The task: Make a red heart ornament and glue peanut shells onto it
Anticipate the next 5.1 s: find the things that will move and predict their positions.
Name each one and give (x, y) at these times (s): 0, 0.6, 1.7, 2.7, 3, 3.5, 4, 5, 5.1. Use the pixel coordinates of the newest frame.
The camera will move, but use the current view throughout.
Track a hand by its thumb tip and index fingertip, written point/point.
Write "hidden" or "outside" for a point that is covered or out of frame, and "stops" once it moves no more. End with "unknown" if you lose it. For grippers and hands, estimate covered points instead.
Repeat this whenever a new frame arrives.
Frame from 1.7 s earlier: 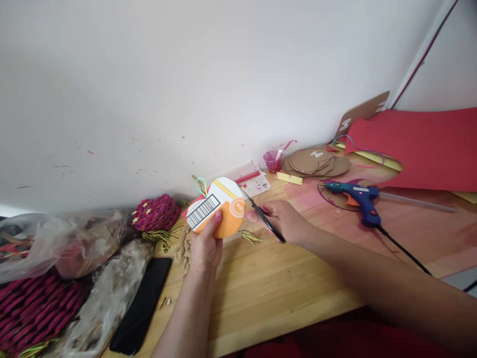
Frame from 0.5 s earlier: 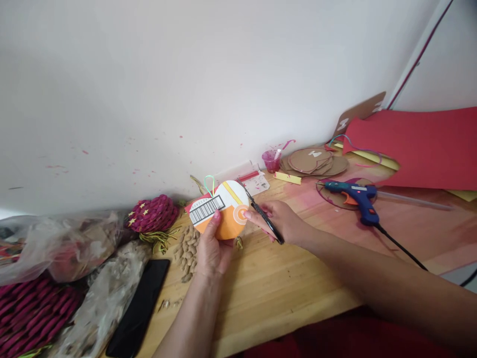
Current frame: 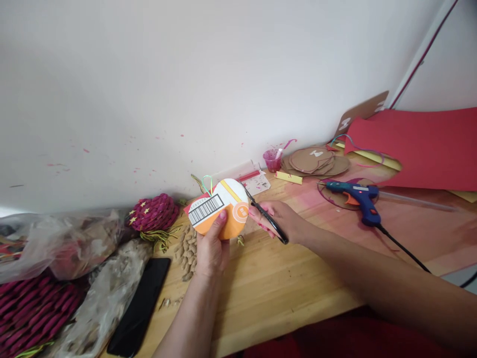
heart-shaped cardboard ornament with barcode and green loop: (221, 211) (220, 212) (217, 211) (219, 211) (218, 211) (212, 210) (211, 210) (206, 211) (206, 211)
left hand: (225, 210)/(211, 199) (226, 210)/(211, 199) (219, 208)/(208, 200) (221, 209)/(209, 202) (220, 209)/(209, 202) (216, 208)/(205, 201) (214, 207)/(203, 200) (210, 208)/(199, 202) (210, 208)/(199, 202)
right hand: (247, 213)/(264, 223) (248, 210)/(270, 221) (245, 215)/(268, 223) (245, 212)/(267, 223) (245, 213)/(270, 223) (245, 218)/(270, 222) (245, 220)/(270, 223) (246, 225)/(263, 229) (246, 225)/(264, 229)

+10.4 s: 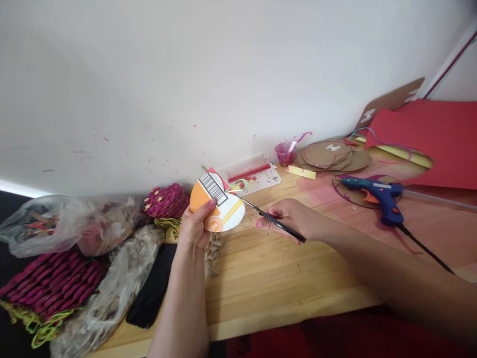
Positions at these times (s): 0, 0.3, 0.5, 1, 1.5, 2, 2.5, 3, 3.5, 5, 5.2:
right hand: (254, 227)/(281, 229) (253, 228)/(282, 232) (254, 230)/(275, 233) (255, 233)/(281, 232) (258, 233)/(281, 230) (257, 230)/(279, 234) (256, 230)/(276, 238) stops

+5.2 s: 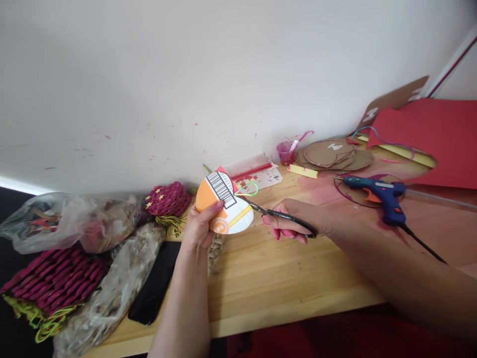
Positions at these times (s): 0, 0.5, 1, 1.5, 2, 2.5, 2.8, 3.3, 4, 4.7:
heart-shaped cardboard ornament with barcode and green loop: (223, 204) (224, 204) (224, 204) (225, 204) (221, 200) (250, 218) (247, 206) (242, 204) stops
black-handled scissors: (277, 215) (276, 215) (278, 214) (276, 214) (277, 217) (275, 198) (281, 186) (279, 206) stops
left hand: (224, 203)/(217, 194) (226, 203)/(219, 194) (225, 202)/(218, 193) (227, 202)/(220, 194) (224, 199)/(216, 191) (253, 223)/(247, 206) (246, 207)/(243, 198) (240, 203)/(233, 189) (244, 204)/(236, 192) (242, 204)/(232, 188)
right hand: (258, 220)/(278, 237) (257, 226)/(277, 237) (258, 220)/(277, 238) (256, 226)/(277, 238) (257, 224)/(272, 228) (258, 212)/(269, 213) (262, 193)/(276, 204) (259, 204)/(271, 216) (259, 202)/(272, 217) (260, 203)/(277, 218)

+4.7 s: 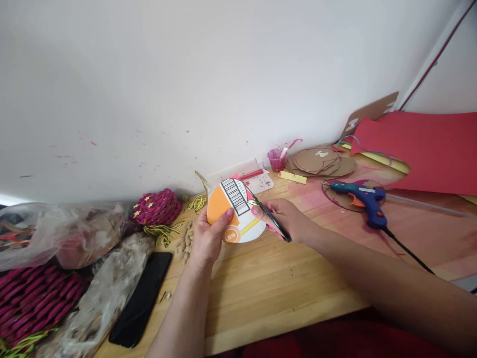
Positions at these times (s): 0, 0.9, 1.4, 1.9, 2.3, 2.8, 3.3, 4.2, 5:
heart-shaped cardboard ornament with barcode and green loop: (234, 212) (232, 214) (231, 214) (232, 214) (231, 214) (230, 213) (230, 213) (230, 219) (228, 220)
left hand: (233, 211)/(224, 195) (232, 212)/(224, 197) (232, 213)/(224, 197) (232, 212)/(225, 199) (230, 213)/(223, 198) (229, 212)/(221, 200) (228, 208)/(221, 199) (229, 212)/(220, 204) (227, 211)/(218, 205)

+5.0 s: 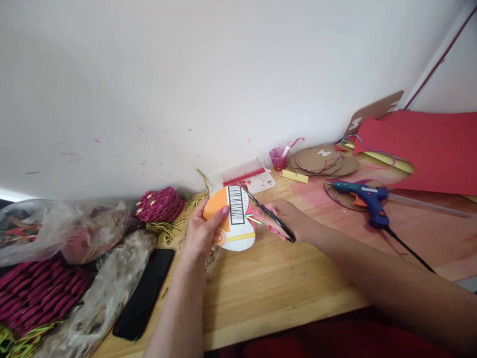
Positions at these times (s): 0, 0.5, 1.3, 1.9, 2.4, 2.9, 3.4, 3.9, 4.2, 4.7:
heart-shaped cardboard ornament with barcode and green loop: (230, 218) (223, 221) (223, 224) (222, 226) (221, 230) (232, 234) (241, 199) (210, 198) (211, 201) (223, 208)
black-handled scissors: (270, 214) (268, 215) (268, 217) (269, 218) (270, 220) (267, 205) (279, 191) (269, 217) (270, 234) (269, 236)
left hand: (229, 209)/(219, 203) (223, 212)/(215, 203) (224, 216)/(217, 206) (223, 218)/(216, 209) (222, 220)/(217, 211) (236, 228)/(231, 217) (234, 207)/(229, 200) (200, 198)/(196, 195) (204, 200)/(199, 198) (216, 204)/(213, 202)
right hand: (250, 211)/(273, 226) (250, 220)/(277, 224) (248, 220)/(277, 227) (252, 227)/(275, 226) (251, 227)/(277, 227) (249, 215)/(263, 221) (255, 197)/(266, 204) (250, 226)/(268, 231) (256, 247)/(280, 237) (257, 249)/(279, 238)

